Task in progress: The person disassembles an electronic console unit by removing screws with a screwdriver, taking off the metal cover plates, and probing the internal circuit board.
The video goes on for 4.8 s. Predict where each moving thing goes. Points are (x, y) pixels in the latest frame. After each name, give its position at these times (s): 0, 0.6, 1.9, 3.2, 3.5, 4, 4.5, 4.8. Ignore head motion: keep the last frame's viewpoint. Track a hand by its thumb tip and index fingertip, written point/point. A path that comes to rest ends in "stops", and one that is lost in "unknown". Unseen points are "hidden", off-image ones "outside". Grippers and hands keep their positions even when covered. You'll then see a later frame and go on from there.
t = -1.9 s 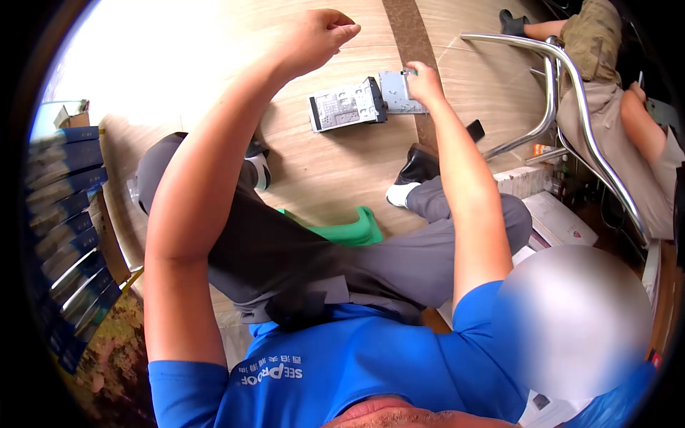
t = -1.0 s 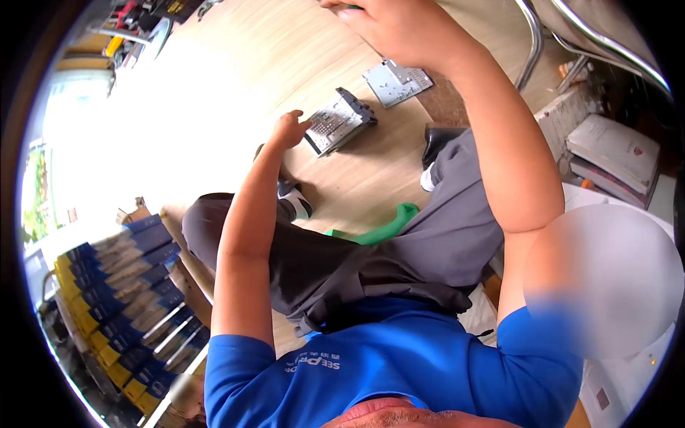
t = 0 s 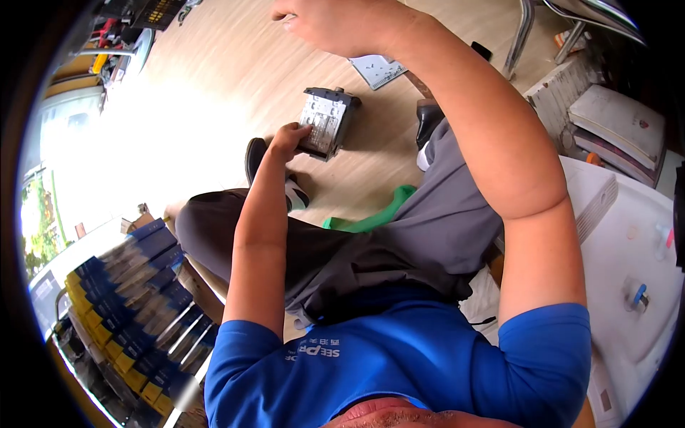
small perforated metal plate: (322, 121) (323, 124) (235, 92) outside (288, 20) (235, 38) (192, 59) (191, 53)
left hand: (311, 124)/(313, 129) (314, 132)/(323, 132) (317, 115)/(321, 121) (355, 102)/(349, 107) (326, 82)/(323, 84) unknown
right hand: (298, 18)/(294, 19) (305, 99)/(301, 91) (252, 55)/(263, 50) outside (310, 2)/(318, 4) unknown

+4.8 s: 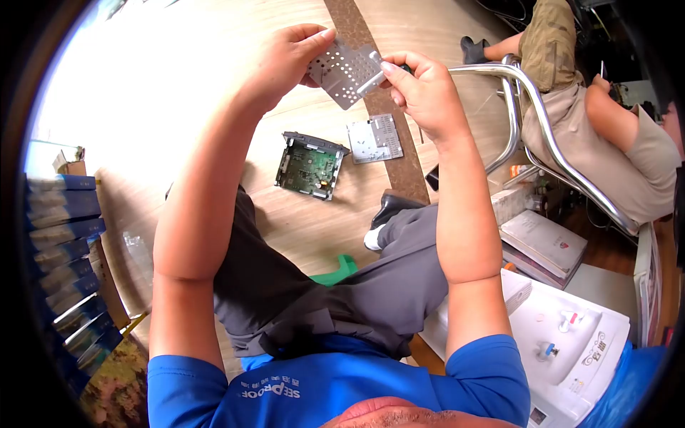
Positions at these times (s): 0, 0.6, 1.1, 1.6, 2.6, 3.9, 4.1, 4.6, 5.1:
small perforated metal plate: (347, 73) (352, 48) (303, 57) (303, 51) (318, 40) (329, 35) (331, 40) (323, 29) (315, 39)
green-handled screwdriver: (408, 71) (409, 54) (347, 70) (346, 74) (361, 73) (364, 95) (363, 97) (368, 99) (371, 71)
left hand: (333, 30)/(338, 43) (331, 33)/(327, 32) (310, 34)/(286, 33) (305, 33)/(273, 26) (311, 27)/(299, 2) (332, 76)/outside (335, 82)/(334, 3) (334, 69)/(317, 6) (320, 42)/(306, 24)
right hand: (384, 67)/(377, 68) (389, 46)/(385, 46) (329, 70)/(330, 58) (326, 75)/(329, 61) (327, 78)/(346, 45) (356, 52)/(338, 78) (363, 52)/(336, 83) (362, 51)/(329, 77) (328, 83)/(350, 33)

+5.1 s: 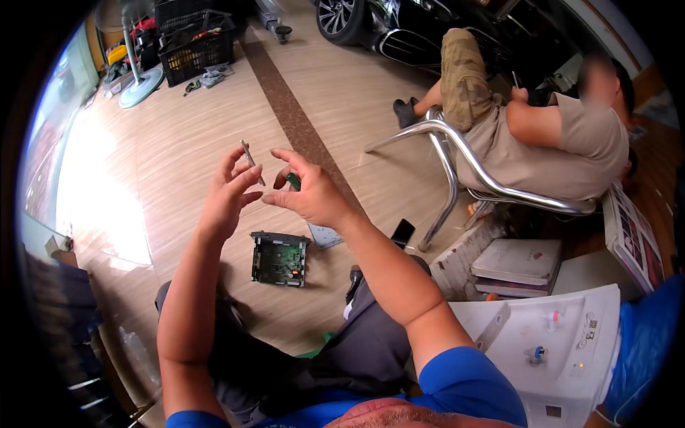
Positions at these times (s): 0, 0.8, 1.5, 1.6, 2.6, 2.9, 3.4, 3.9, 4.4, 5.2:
small perforated metal plate: (253, 163) (275, 176) (276, 175) (274, 172) (261, 161) (265, 162) (279, 162) (287, 165) (279, 184) (266, 169)
green-handled screwdriver: (294, 182) (294, 186) (297, 181) (297, 182) (295, 182) (297, 179) (302, 181) (306, 183) (312, 186) (302, 183)
left hand: (254, 169)/(245, 148) (271, 179)/(277, 176) (268, 179)/(281, 177) (268, 177)/(280, 175) (274, 187)/(266, 162) (275, 190)/(263, 163) (284, 193)/(268, 170) (267, 180)/(266, 168) (260, 193)/(253, 153) (261, 186)/(245, 154)
right hand: (265, 200)/(276, 154) (271, 209)/(277, 147) (271, 200)/(279, 148) (272, 201)/(277, 150) (281, 188)/(272, 161) (280, 180)/(274, 162) (294, 160)/(291, 162) (308, 150)/(299, 158) (296, 162)/(291, 171) (294, 157)/(287, 167)

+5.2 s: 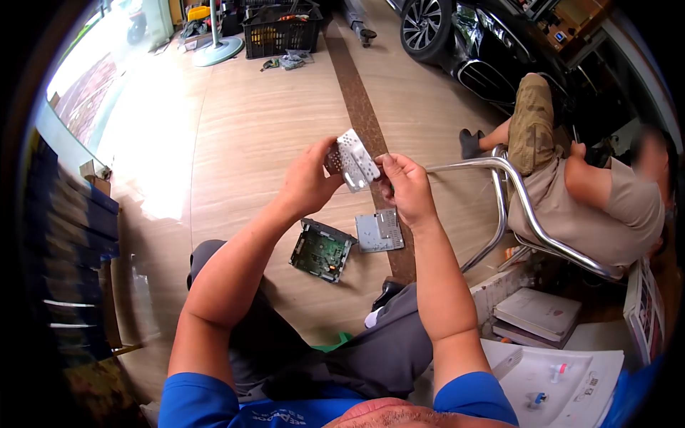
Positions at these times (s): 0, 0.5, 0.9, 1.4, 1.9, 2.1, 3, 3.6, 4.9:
small perforated metal plate: (353, 160) (349, 153) (352, 153) (357, 152) (360, 157) (358, 151) (366, 148) (364, 158) (351, 163)
green-handled screwdriver: (384, 183) (379, 180) (380, 180) hidden hidden hidden hidden (397, 190) (386, 181)
left hand: (342, 176)/(335, 141) (347, 172)/(330, 150) (355, 174)/(333, 151) (354, 183)/(327, 138) (355, 189)/(332, 142) (356, 188)/(333, 146) (362, 186)/(339, 150) (344, 163)/(345, 164) (324, 145)/(332, 144)
right hand: (384, 158)/(374, 165) (358, 177)/(356, 176) (362, 175)/(361, 171) (376, 167)/(371, 171) (377, 167)/(374, 173) (374, 167)/(370, 170) (380, 166)/(372, 168) (390, 165)/(381, 169) (366, 185)/(372, 152)

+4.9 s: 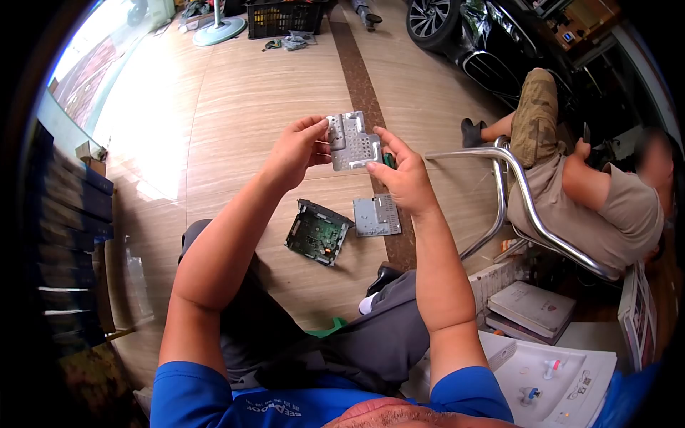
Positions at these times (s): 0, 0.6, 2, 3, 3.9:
small perforated metal plate: (353, 141) (372, 147) (364, 162) (359, 143) (358, 156)
green-handled screwdriver: (390, 162) (416, 147) (401, 152) hidden hidden
left hand: (327, 122)/(335, 122) (346, 148)/(341, 156) (353, 155)/(352, 165) (344, 138)/(349, 148) (338, 138)/(347, 141)
right hand: (369, 165)/(376, 132) (399, 141)/(400, 128) (384, 148)/(377, 141) (378, 145)/(372, 148) (379, 148)/(373, 153)

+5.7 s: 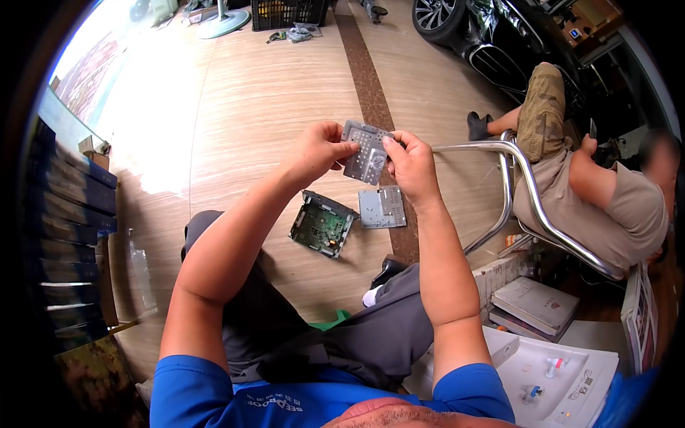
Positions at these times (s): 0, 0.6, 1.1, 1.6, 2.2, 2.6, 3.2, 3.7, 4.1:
small perforated metal plate: (365, 152) (366, 153) (367, 153) (363, 154) (363, 157) (349, 130) (359, 116) (370, 122) (372, 124)
left hand: (357, 144)/(353, 144) (351, 136)/(355, 143) (349, 134)/(355, 144) (355, 142)/(354, 144) (351, 137)/(352, 141) (329, 117)/(334, 117) (336, 124)/(340, 116) (340, 130)/(351, 133) (341, 132)/(352, 136)
right hand: (384, 138)/(379, 145) (384, 138)/(379, 143) (385, 139)/(379, 144) (379, 140)/(375, 146) (378, 141)/(374, 146) (385, 134)/(378, 136) (375, 141)/(372, 143) (395, 134)/(388, 135) (397, 133)/(390, 134)

